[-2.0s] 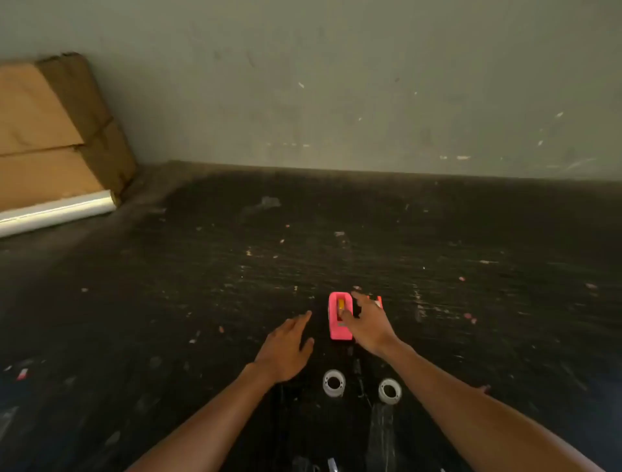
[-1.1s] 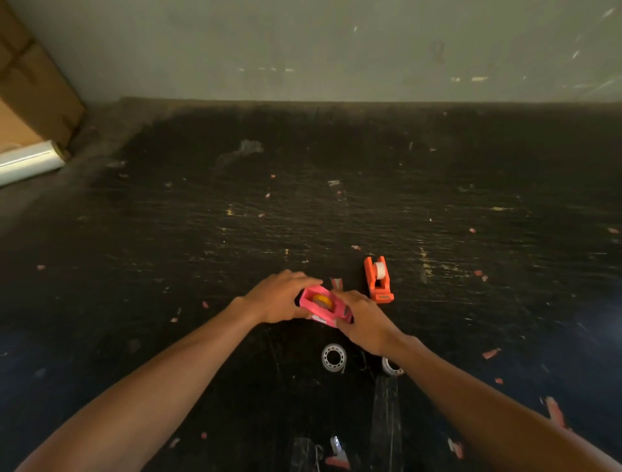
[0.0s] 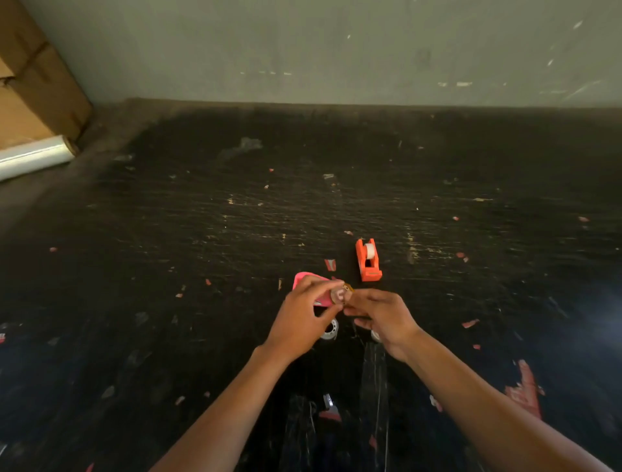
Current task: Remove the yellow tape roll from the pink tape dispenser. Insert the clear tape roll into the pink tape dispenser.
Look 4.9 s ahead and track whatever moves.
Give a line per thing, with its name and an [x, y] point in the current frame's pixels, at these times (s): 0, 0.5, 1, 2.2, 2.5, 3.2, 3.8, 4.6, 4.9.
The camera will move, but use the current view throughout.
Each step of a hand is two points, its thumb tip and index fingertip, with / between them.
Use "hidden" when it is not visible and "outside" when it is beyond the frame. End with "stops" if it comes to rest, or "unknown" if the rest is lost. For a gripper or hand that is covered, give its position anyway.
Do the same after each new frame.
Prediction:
yellow tape roll: [345, 293] [365, 309] [353, 370] stops
small clear plastic spindle: [338, 294] [331, 297] [305, 322] [312, 318] [322, 316] [330, 320] [332, 322] [339, 327] [339, 332]
left hand: [340, 305]/[343, 278] [329, 304]/[333, 286] [308, 323]/[307, 309] [310, 324]/[313, 307] [317, 322]/[321, 304] [325, 325]/[328, 305] [331, 328]/[334, 309] [331, 328]/[336, 307] [331, 330]/[335, 314]
right hand: [347, 295]/[342, 297] [362, 316]/[364, 314] [349, 388]/[340, 352] [333, 322]/[333, 307] [339, 322]/[330, 310] [345, 331]/[339, 308] [347, 329]/[338, 304] [344, 332]/[340, 306] [343, 335]/[336, 314]

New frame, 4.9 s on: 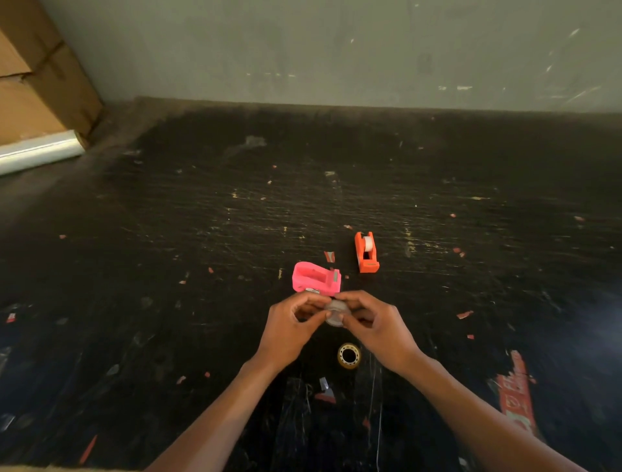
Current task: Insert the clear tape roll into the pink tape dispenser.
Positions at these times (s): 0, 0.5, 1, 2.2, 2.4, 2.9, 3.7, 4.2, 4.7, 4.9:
pink tape dispenser: [317, 278] [315, 279] [312, 300] [306, 312] [306, 311] [307, 310] [309, 310] [308, 309] [319, 274] [322, 253]
clear tape roll: [337, 313] [334, 277] [314, 288] [304, 301] [304, 302] [303, 304] [305, 304] [304, 303] [323, 271] [327, 253]
small clear plastic spindle: [335, 315] [332, 278] [313, 290] hidden hidden hidden hidden hidden hidden hidden
left hand: [328, 314]/[332, 299] [308, 288]/[307, 248] [298, 305]/[308, 279] [294, 320]/[297, 287] [294, 320]/[298, 287] [294, 321]/[297, 288] [294, 320]/[299, 296] [288, 316]/[283, 285] [284, 311]/[274, 284] [285, 310]/[275, 283]
right hand: [339, 317]/[333, 298] [338, 283]/[330, 267] [319, 293]/[312, 278] [311, 311]/[303, 295] [312, 311]/[303, 296] [321, 307]/[308, 298] [341, 325]/[331, 305] [323, 321]/[326, 275] [318, 295]/[332, 269] [314, 273]/[337, 255]

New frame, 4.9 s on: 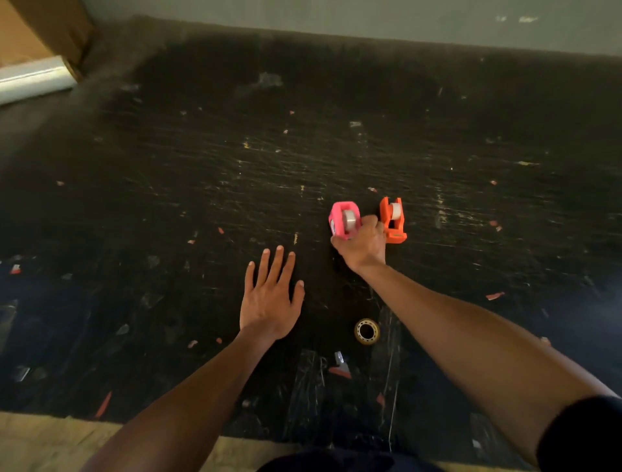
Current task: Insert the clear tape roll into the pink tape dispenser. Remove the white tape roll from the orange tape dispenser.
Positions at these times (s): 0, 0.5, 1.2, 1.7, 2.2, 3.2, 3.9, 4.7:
pink tape dispenser: [345, 220] [350, 208] [354, 215] stops
orange tape dispenser body: [395, 222] [395, 222] [393, 219] [349, 233] [342, 292] [341, 291] [363, 289] [376, 276]
orange dispenser side panel: [385, 214] [385, 214] [386, 217] [340, 236] [334, 301] [330, 287] [294, 294] [294, 304]
clear tape roll: [349, 220] [353, 205] stops
white tape roll: [396, 210] [396, 210] [398, 213] [348, 223] [335, 288] [338, 276] [359, 273] [332, 292]
left hand: [300, 279]/[290, 249] [301, 280]/[291, 250] [300, 281]/[290, 251] [300, 281]/[291, 252] [320, 305]/[319, 265] [340, 285]/[329, 249] [298, 299]/[298, 263] [338, 293]/[339, 274]
right hand: [334, 241]/[360, 222] [333, 218]/[369, 208] [389, 229]/[408, 202] [353, 255]/[358, 211] [350, 305]/[336, 268] [344, 286]/[340, 254] [364, 283]/[363, 253] [378, 273]/[378, 241]

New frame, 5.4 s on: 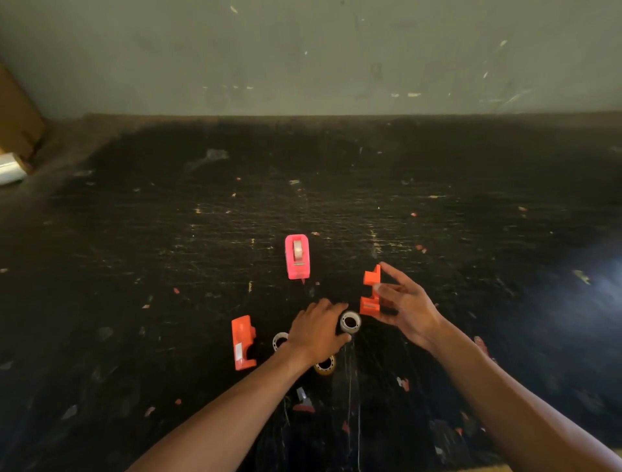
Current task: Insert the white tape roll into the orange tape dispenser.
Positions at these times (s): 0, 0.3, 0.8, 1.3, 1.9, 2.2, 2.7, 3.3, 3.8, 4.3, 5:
orange tape dispenser body: [372, 292] [379, 304] [344, 299] [339, 310] [329, 316] [330, 316] [323, 316] [318, 313] [312, 314] [320, 310] [332, 307]
orange dispenser side panel: [243, 342] [243, 342] [243, 342] [243, 342] [243, 342] [249, 348] [245, 341] [291, 308] [296, 313] [306, 305] [324, 312]
clear tape roll: [350, 322] [348, 317] [330, 292] [330, 299] [324, 303] [324, 302] [317, 304] [311, 299] [308, 301] [319, 292] [324, 301]
left hand: [349, 334]/[347, 301] [354, 328]/[350, 307] [329, 285]/[333, 286] [329, 287]/[331, 294] [322, 301]/[320, 285] [267, 329]/[256, 292] [252, 347]/[246, 306] [291, 315]/[287, 273] [303, 318]/[299, 275] [318, 312]/[308, 279] [315, 316]/[317, 289]
right hand: [376, 289]/[378, 265] [381, 301]/[384, 276] [347, 297]/[347, 273] [340, 308]/[336, 282] [331, 312]/[326, 284] [332, 310]/[328, 282] [324, 312]/[322, 283] [320, 309]/[316, 276] [318, 312]/[311, 278] [317, 303]/[315, 274] [338, 314]/[338, 280]

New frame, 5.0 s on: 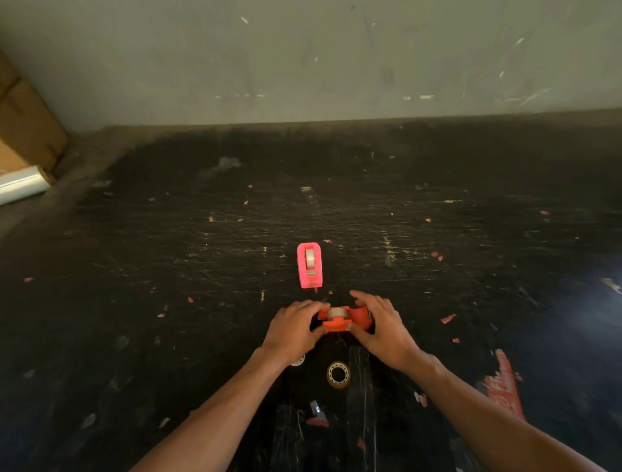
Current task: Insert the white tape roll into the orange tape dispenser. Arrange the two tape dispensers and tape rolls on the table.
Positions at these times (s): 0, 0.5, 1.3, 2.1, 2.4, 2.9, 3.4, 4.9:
orange tape dispenser body: [345, 318] [337, 320] [334, 320] [344, 318] [346, 318] [346, 318] [345, 319] [352, 260]
orange dispenser side panel: [337, 325] [332, 326] [329, 326] [340, 325] [342, 325] [341, 324] [338, 325] [344, 259]
clear tape roll: [337, 313] [332, 313] [332, 313] [337, 313] [338, 313] [337, 313] [337, 313] [351, 252]
left hand: [328, 327]/[330, 299] [327, 329]/[330, 299] [328, 327]/[330, 302] [327, 327]/[329, 299] [328, 328]/[329, 299] [328, 328]/[329, 300] [313, 332]/[328, 296] [268, 325]/[268, 302]
right hand: [351, 325]/[351, 290] [346, 324]/[335, 310] [338, 311]/[333, 302] [365, 306]/[361, 301] [383, 308]/[378, 304] [372, 318]/[372, 310] [351, 321]/[354, 287] [355, 262]/[372, 255]

